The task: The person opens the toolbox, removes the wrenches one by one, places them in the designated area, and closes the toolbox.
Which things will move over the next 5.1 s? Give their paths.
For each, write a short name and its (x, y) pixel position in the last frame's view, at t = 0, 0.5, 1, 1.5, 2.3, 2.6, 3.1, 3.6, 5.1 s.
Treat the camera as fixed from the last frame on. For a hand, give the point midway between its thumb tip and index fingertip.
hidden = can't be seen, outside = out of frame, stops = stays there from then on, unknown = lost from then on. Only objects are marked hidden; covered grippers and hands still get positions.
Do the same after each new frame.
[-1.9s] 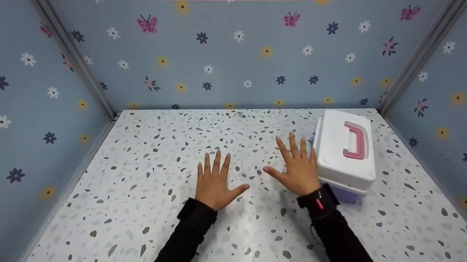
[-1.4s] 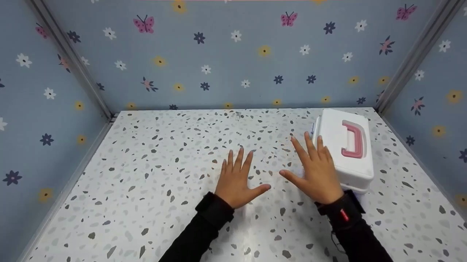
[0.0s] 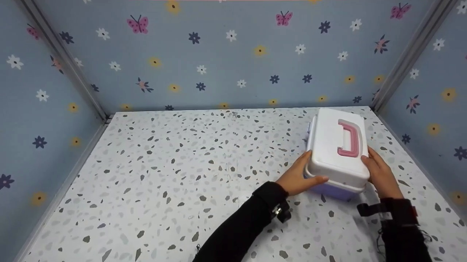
purple toolbox with white lid and pink handle: (337, 154) (334, 153) (324, 153) (307, 154) (281, 159) (273, 161) (258, 166) stops
left hand: (317, 158) (314, 158) (301, 159) (282, 162) (254, 164) (245, 167) (231, 174) (227, 175) (273, 181)
right hand: (360, 145) (357, 145) (345, 146) (326, 146) (299, 150) (292, 153) (278, 160) stops

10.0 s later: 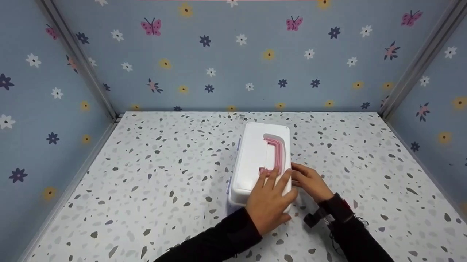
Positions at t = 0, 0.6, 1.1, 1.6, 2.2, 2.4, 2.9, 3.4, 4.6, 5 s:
purple toolbox with white lid and pink handle: (261, 167) (261, 167) (257, 165) (257, 165) (249, 166) (244, 166) (239, 166) (236, 167) stops
left hand: (286, 200) (285, 192) (274, 174) (250, 159) (198, 144) (186, 145) (175, 153) (173, 169) (167, 165) (164, 140)

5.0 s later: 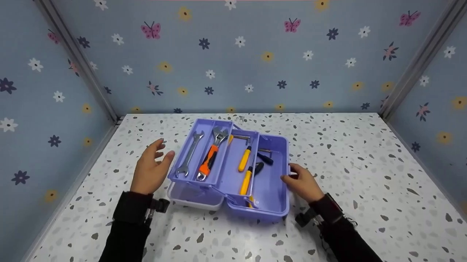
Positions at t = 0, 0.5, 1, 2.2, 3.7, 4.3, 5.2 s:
silver open-ended wrench: (190, 154) (190, 154) (191, 153) (194, 150) (207, 141) (256, 175) (268, 177)
left hand: (163, 142) (191, 126) (193, 145) (192, 153) (203, 139) (248, 176) (256, 182)
right hand: (278, 167) (277, 167) (277, 167) (278, 167) (284, 155) (257, 174) (258, 178)

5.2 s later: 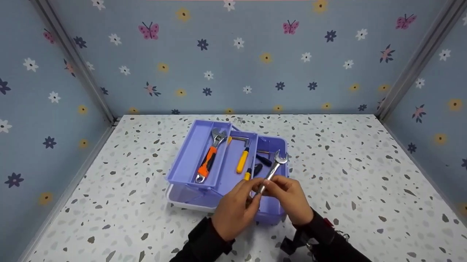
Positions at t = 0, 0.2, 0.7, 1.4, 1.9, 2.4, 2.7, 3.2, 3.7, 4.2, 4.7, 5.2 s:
silver open-ended wrench: (268, 179) (272, 178) (298, 164) (328, 154) (325, 165) (320, 171) (318, 171) stops
left hand: (255, 184) (242, 176) (187, 151) (174, 155) stops
right hand: (257, 180) (264, 175) (289, 161) (317, 148) (317, 158) (314, 167) (313, 169) (312, 175) (312, 179) (297, 155) (279, 160) (276, 167)

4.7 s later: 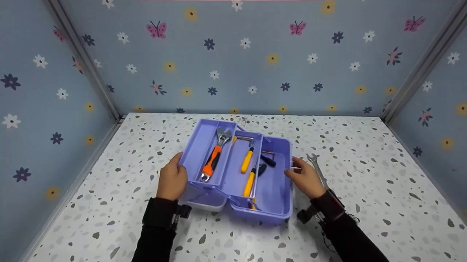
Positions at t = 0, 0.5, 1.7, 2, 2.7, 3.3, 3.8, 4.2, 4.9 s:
adjustable wrench with orange handle: (215, 154) (215, 154) (215, 154) (216, 154) (215, 153) (208, 147) (205, 148) (207, 146) (235, 160)
left hand: (176, 155) (177, 154) (217, 152) (213, 158) (211, 159) (209, 150) (206, 147) (207, 144) (229, 162)
right hand: (283, 161) (281, 168) (280, 170) (280, 170) (280, 169) (280, 169) (280, 168) (281, 167) (282, 156)

